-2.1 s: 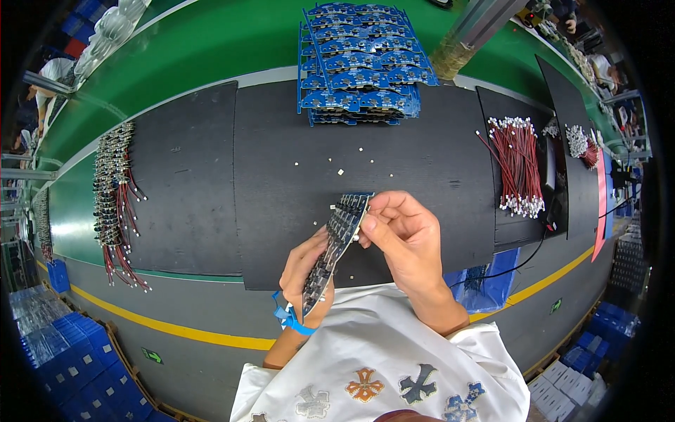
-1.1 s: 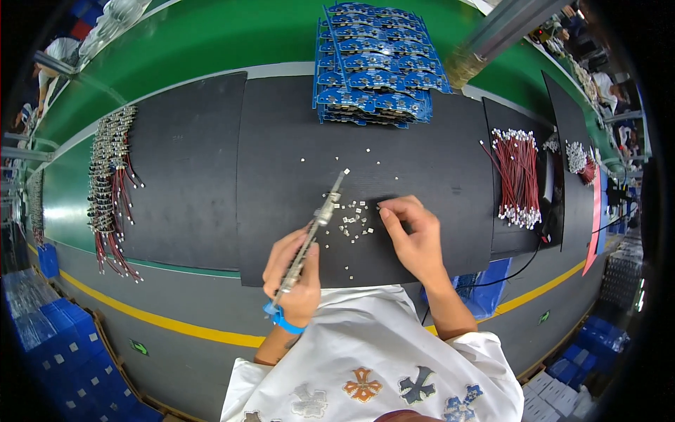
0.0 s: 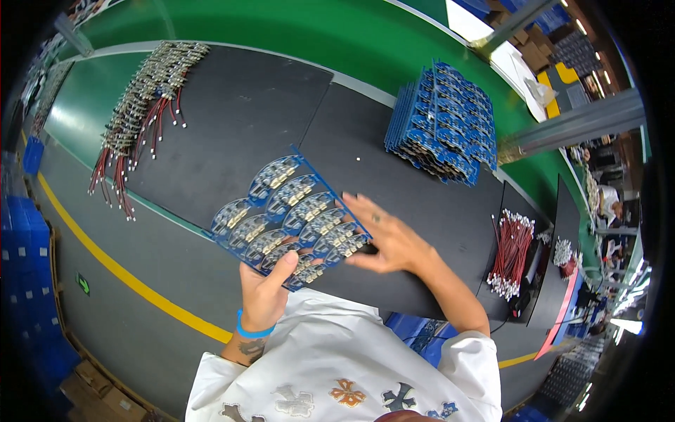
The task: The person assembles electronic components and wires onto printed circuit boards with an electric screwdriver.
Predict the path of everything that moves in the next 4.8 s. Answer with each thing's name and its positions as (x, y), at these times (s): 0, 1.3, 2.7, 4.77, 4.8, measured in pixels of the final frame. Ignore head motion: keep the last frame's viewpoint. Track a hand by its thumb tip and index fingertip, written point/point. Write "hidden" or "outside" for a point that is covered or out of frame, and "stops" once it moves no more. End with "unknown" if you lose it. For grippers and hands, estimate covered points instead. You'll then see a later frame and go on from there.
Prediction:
blue circuit board panel: (287, 222) (407, 224) (529, 208) (485, 197) (485, 197)
left hand: (295, 255)/(286, 228) (389, 247)/(407, 229) (368, 274)/(383, 238) (369, 261)/(381, 241) (369, 261)/(380, 241)
right hand: (354, 259)/(350, 213) (428, 271)/(437, 254) (566, 220)/(556, 221) (485, 197)/(502, 186) (490, 189)/(501, 179)

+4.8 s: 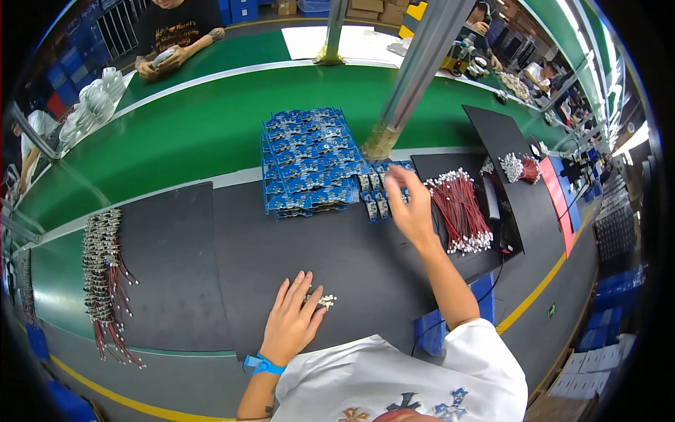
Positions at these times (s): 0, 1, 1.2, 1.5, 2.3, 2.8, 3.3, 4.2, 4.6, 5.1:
blue circuit board panel: (311, 152) (310, 142) (298, 135) (269, 323) (259, 308) (278, 331) (277, 322) (304, 316) (283, 312) (310, 309)
left hand: (323, 310)/(320, 290) (321, 304)/(315, 287) (300, 316)/(303, 291) (217, 334)/(252, 295) (298, 340)/(270, 314) (298, 353)/(274, 332) (298, 343)/(280, 325) (293, 333)/(287, 314) (291, 330)/(283, 315) (306, 330)/(291, 306)
right hand: (384, 183)/(391, 166) (364, 133)/(361, 147) (362, 183)/(360, 183) (334, 313)/(331, 307) (322, 316)/(328, 307) (311, 327)/(317, 325) (321, 308)/(327, 307) (311, 318)/(314, 318) (302, 319)/(301, 314) (303, 320)/(305, 322)

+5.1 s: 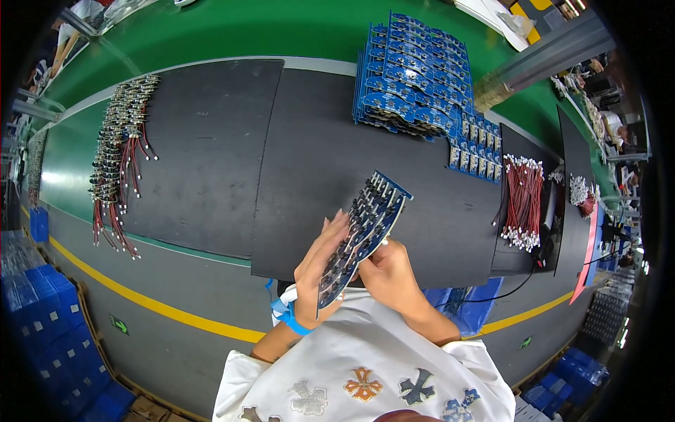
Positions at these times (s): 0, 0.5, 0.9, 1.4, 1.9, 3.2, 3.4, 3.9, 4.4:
blue circuit board panel: (361, 237) (313, 220) (335, 233) (310, 211) (340, 226) (340, 218) (336, 216) (357, 225) (333, 243)
left hand: (347, 261)/(344, 227) (319, 252)/(314, 226) (327, 256)/(325, 231) (308, 242)/(301, 218) (335, 249)/(322, 221) (323, 244)/(313, 217) (341, 264)/(314, 217) (354, 253)/(322, 207) (346, 262)/(331, 227)
right hand: (347, 248)/(346, 250) (353, 251)/(353, 252) (336, 255)/(335, 246) (356, 237)/(356, 232) (337, 259)/(336, 251) (353, 248)/(354, 240) (343, 264)/(337, 256) (349, 270)/(354, 267) (329, 292)/(330, 285)

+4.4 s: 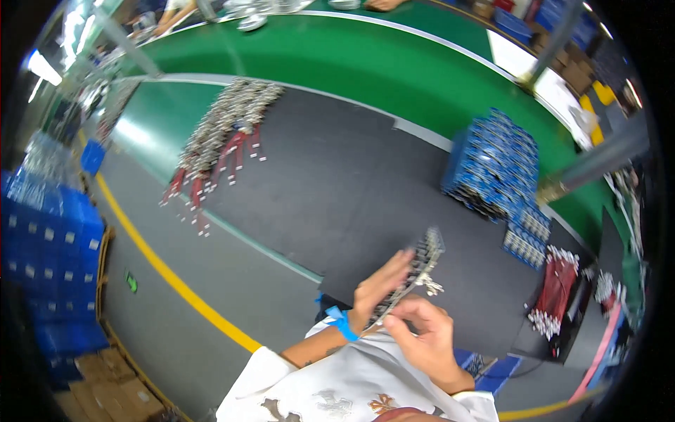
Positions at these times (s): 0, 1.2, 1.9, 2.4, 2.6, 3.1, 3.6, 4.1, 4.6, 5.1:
blue circuit board panel: (406, 283) (371, 251) (359, 266) (378, 286) (385, 293) (389, 286) (381, 289) (384, 277) (398, 290) (382, 281)
left hand: (407, 302)/(408, 269) (375, 276)/(358, 251) (369, 277)/(354, 266) (383, 289)/(376, 284) (388, 290)/(384, 281) (382, 288)/(376, 281) (385, 289)/(377, 283) (382, 281)/(377, 274) (394, 287)/(388, 285) (382, 280)/(380, 272)
right hand: (391, 320)/(394, 315) (420, 274)/(418, 275) (416, 288)/(417, 295) (417, 273)/(413, 273) (415, 275)/(412, 275) (422, 281)/(420, 285) (416, 276)/(416, 273) (418, 280)/(415, 280) (423, 273)/(417, 270) (425, 274)/(423, 270)

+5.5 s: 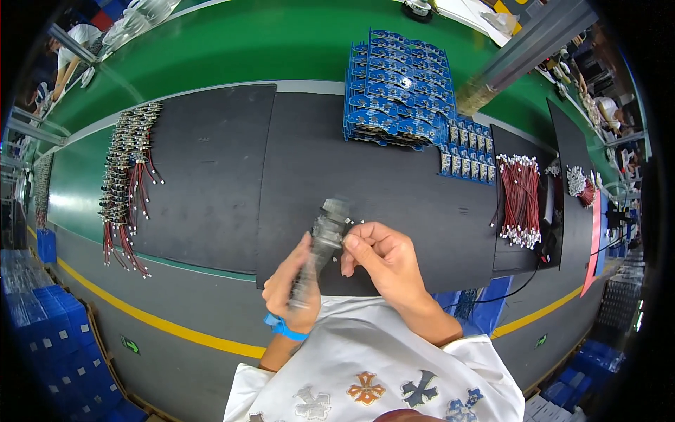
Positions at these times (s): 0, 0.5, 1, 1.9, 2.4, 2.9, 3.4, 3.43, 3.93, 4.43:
blue circuit board panel: (319, 253) (332, 255) (332, 259) (313, 249) (327, 256) (326, 246) (331, 247) (331, 247) (320, 240) (319, 239)
left hand: (308, 258)/(302, 250) (319, 257)/(316, 248) (314, 259)/(313, 244) (328, 285)/(308, 256) (331, 275)/(317, 255) (329, 268)/(318, 246) (329, 267)/(323, 247) (329, 267)/(323, 247) (325, 265)/(316, 248) (320, 263)/(312, 246)
right hand: (351, 241)/(345, 241) (363, 238)/(355, 235) (364, 248)/(357, 248) (350, 254)/(354, 243) (350, 246)/(352, 235) (348, 244)/(352, 233) (342, 244)/(346, 233) (341, 244)/(345, 232) (333, 253)/(335, 238) (332, 249)/(333, 236)

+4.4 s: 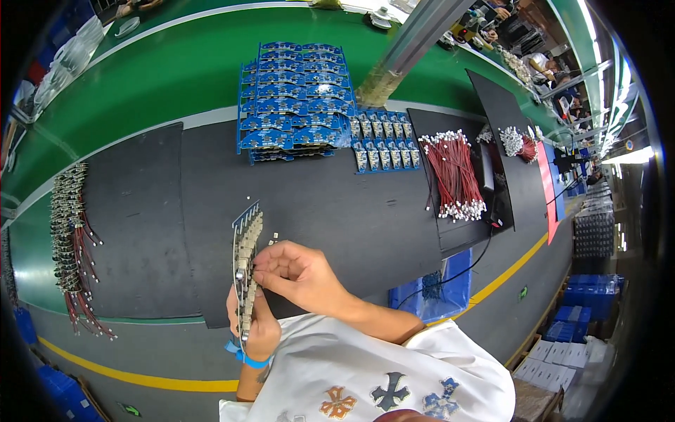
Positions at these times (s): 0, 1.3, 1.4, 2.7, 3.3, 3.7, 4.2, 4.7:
blue circuit board panel: (247, 269) (261, 270) (261, 270) (261, 268) (252, 270) (266, 258) (260, 260) (260, 260)
left hand: (257, 290)/(244, 276) (261, 289)/(251, 268) (261, 289)/(251, 268) (260, 285)/(245, 266) (253, 291)/(241, 267) (259, 288)/(250, 260) stops
right hand: (260, 276)/(258, 263) (265, 278)/(263, 265) (265, 278)/(263, 266) (265, 289)/(263, 273) (263, 291)/(257, 280) (276, 276)/(272, 267) (277, 297)/(268, 280) (276, 287)/(270, 270)

